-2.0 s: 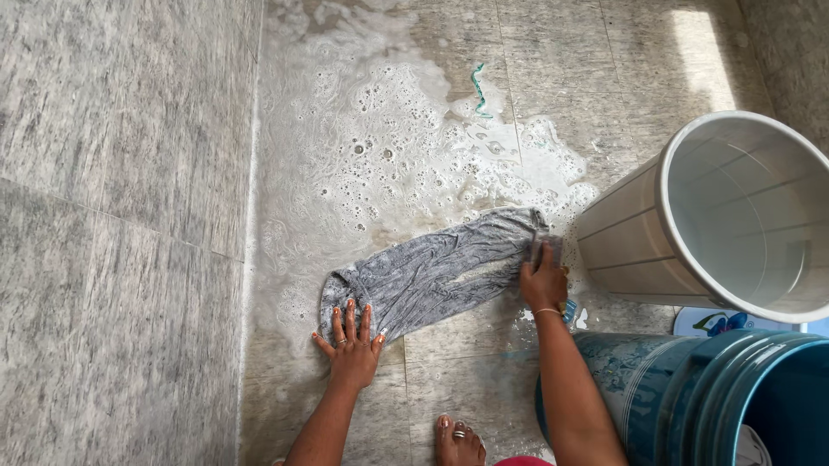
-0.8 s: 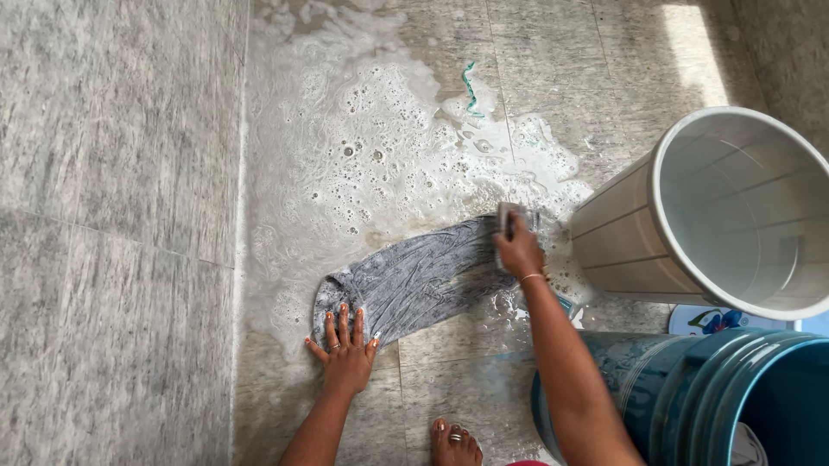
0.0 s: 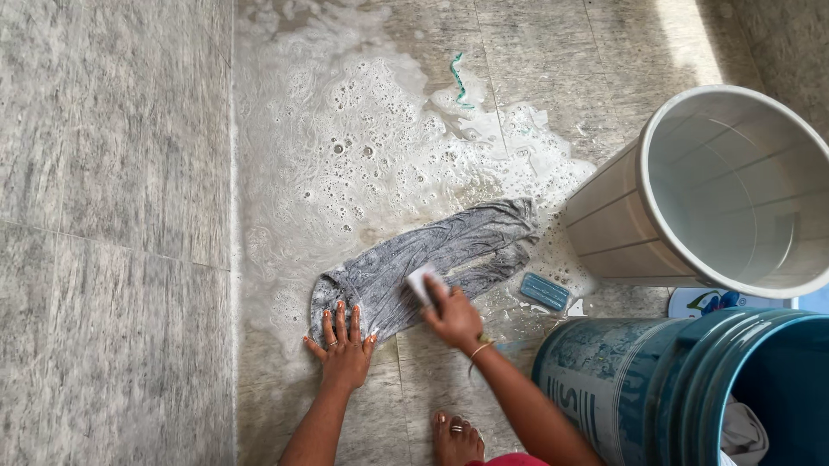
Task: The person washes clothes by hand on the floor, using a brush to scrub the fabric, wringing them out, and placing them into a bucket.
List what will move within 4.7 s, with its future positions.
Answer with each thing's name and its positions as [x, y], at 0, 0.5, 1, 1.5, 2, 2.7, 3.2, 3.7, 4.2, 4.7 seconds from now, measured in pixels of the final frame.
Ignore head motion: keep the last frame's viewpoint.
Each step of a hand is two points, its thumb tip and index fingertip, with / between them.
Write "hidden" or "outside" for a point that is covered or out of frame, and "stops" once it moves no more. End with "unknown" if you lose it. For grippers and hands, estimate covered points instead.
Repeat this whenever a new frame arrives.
grey patterned garment: [408, 265] [421, 269] [420, 274] [358, 297] [360, 310] [367, 294] [387, 294] [390, 310] [398, 311] [390, 306]
brown scrub brush: [427, 286] [463, 345] [447, 378] stops
left hand: [370, 340]/[354, 309] [375, 334]/[358, 300] [398, 332]/[372, 284] [403, 323]/[379, 284] [399, 323]/[371, 288] [398, 329]/[371, 294] [391, 309]/[360, 282] [376, 300]/[360, 297] [385, 300]/[361, 296] [402, 311]/[376, 295]
right hand: [434, 310]/[433, 276] [454, 359]/[485, 307] [511, 241]/[513, 239] [397, 299]/[398, 299] [342, 346]/[340, 333] [410, 283]/[416, 281] [422, 274]/[418, 270] [390, 304]/[396, 297] [407, 294]/[419, 285] [410, 293]/[419, 276]

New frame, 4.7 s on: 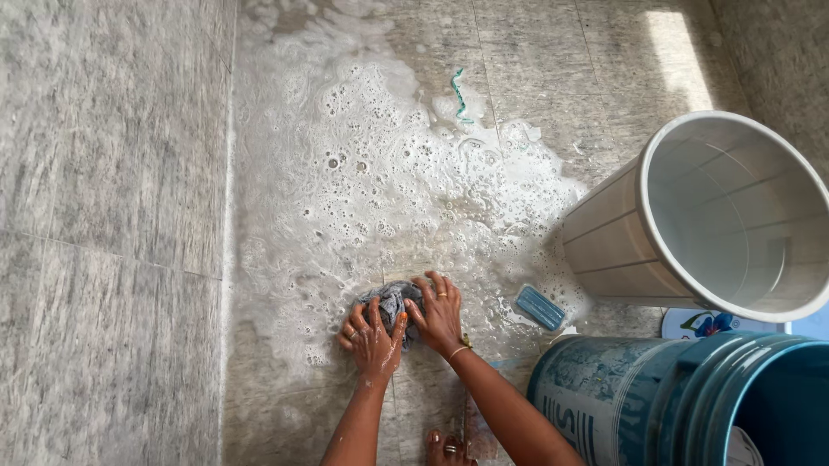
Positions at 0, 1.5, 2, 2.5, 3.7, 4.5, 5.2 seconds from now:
grey patterned garment: [391, 306] [418, 290] [433, 265] [432, 308] [441, 279] [430, 287] [460, 254]
left hand: [404, 311]/[377, 294] [392, 261]/[405, 285] [403, 252]/[411, 278] [433, 268]/[420, 243] [417, 279]/[430, 287] [394, 252]/[408, 279] [450, 309]/[439, 277]
right hand: [413, 293]/[422, 276] [414, 274]/[416, 304] [428, 264]/[431, 293] [437, 286]/[421, 270] [459, 246]/[451, 244] [442, 279]/[437, 304] [488, 222]/[472, 227]

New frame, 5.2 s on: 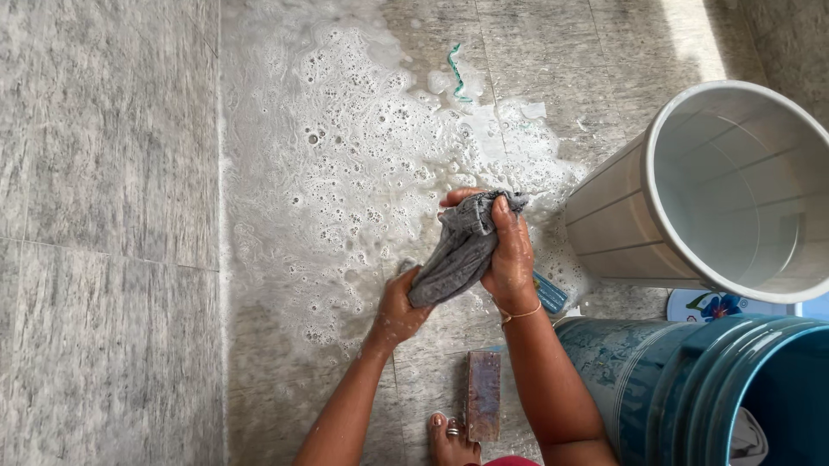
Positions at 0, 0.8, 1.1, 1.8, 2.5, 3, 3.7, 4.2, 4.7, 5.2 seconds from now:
grey patterned garment: [461, 249] [445, 270] [439, 290] [423, 263] [447, 279] [601, 370] outside stops
left hand: [451, 304]/[440, 272] [428, 293]/[424, 256] [440, 300]/[452, 271] [377, 248]/[395, 235] [441, 242]/[446, 240] [699, 359]/[643, 300] outside/[663, 437] outside outside outside/[689, 437]
right hand: [485, 215]/[469, 222] [476, 236]/[477, 238] [425, 339]/[421, 264] [444, 293]/[441, 250] [466, 307]/[475, 293] [618, 458]/[654, 439] [634, 463]/[673, 447] [718, 452]/[712, 432] [651, 375]/[629, 356] outside

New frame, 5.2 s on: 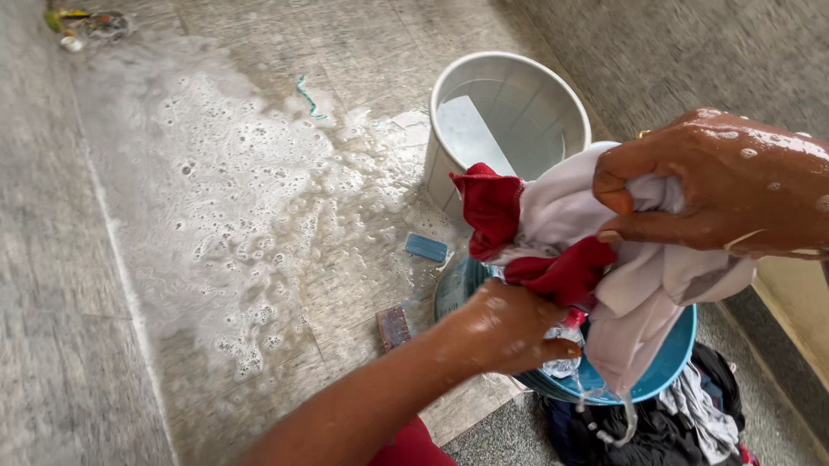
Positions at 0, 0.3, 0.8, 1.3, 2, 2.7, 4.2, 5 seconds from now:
white and red shirt: [583, 246] [327, 242] [296, 299] [224, 244] [292, 254] [296, 251] [244, 271] [235, 258]
left hand: [571, 365]/[559, 325] [357, 303]/[363, 288] [287, 315]/[234, 330] [225, 275]/[202, 267] [308, 309]/[269, 296] [290, 284]/[300, 286] [270, 264]/[292, 254] [351, 286]/[305, 265]
right hand: [599, 235]/[615, 207] [391, 276]/[400, 257] [381, 310]/[380, 285] [357, 224]/[355, 224] [330, 308]/[308, 293] [311, 302]/[310, 304] [346, 263]/[343, 266] [348, 260]/[334, 240]

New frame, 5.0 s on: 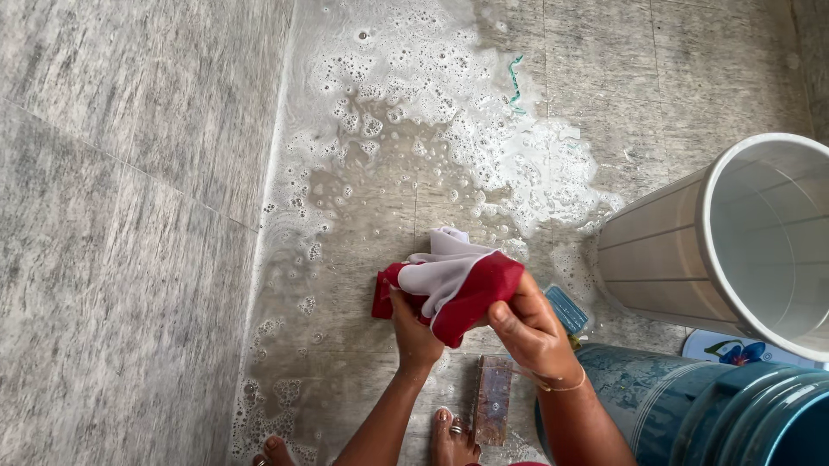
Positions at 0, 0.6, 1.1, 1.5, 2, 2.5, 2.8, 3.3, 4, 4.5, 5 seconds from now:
blue soap bar: [566, 309] [566, 309] [566, 309] [566, 309] [566, 309] [566, 309] [566, 309] [566, 309] [478, 271] [465, 246] [524, 240]
white and red shirt: [451, 281] [499, 283] [401, 277] [428, 260] [422, 267] [435, 246] [469, 182] [435, 217] [433, 215] [437, 213] [429, 210]
left hand: [461, 311]/[419, 266] [457, 289]/[451, 264] [395, 258]/[385, 249] [375, 236]/[375, 222] [429, 267]/[415, 236] [400, 253]/[369, 215] [478, 134]/[425, 66] [423, 298]/[432, 282] [389, 312]/[369, 292] [360, 299]/[358, 288] [389, 293]/[397, 247]
right hand: [505, 301]/[490, 269] [606, 293]/[564, 252] [408, 316]/[420, 269] [501, 236]/[505, 232] [419, 312]/[412, 288] [508, 237]/[489, 236] [541, 278]/[523, 276] [485, 315]/[493, 299] [468, 270]/[478, 246] [449, 255]/[456, 238] [508, 250]/[526, 227]

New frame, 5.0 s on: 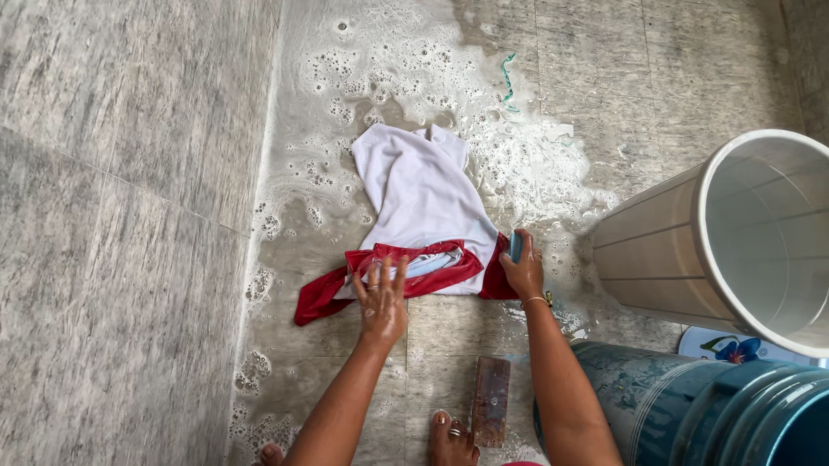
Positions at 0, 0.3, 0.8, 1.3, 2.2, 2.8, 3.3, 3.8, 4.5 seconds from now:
brown scrub brush: [490, 401] [490, 401] [490, 401] [490, 401] [490, 408] [519, 257] [465, 230] [439, 271] [510, 256]
blue soap bar: [516, 246] [506, 271] [390, 272] [438, 260] [536, 281] stops
white and red shirt: [422, 217] [423, 232] [424, 238] [413, 257] [421, 258] [425, 262] [424, 269] [422, 259] [422, 266]
left hand: [384, 301]/[391, 255] [429, 325]/[427, 320] [403, 322]/[371, 287] [380, 342]/[401, 311] [413, 354]/[389, 309] [395, 346]/[348, 307] [391, 359]/[358, 315] stops
right hand: [503, 255]/[520, 232] [499, 283]/[506, 252] [405, 271]/[388, 257] [439, 277]/[422, 266] [475, 384]/[505, 338] [495, 267]/[526, 229] [448, 254]/[438, 226] [439, 297]/[432, 265] [479, 274]/[488, 243]

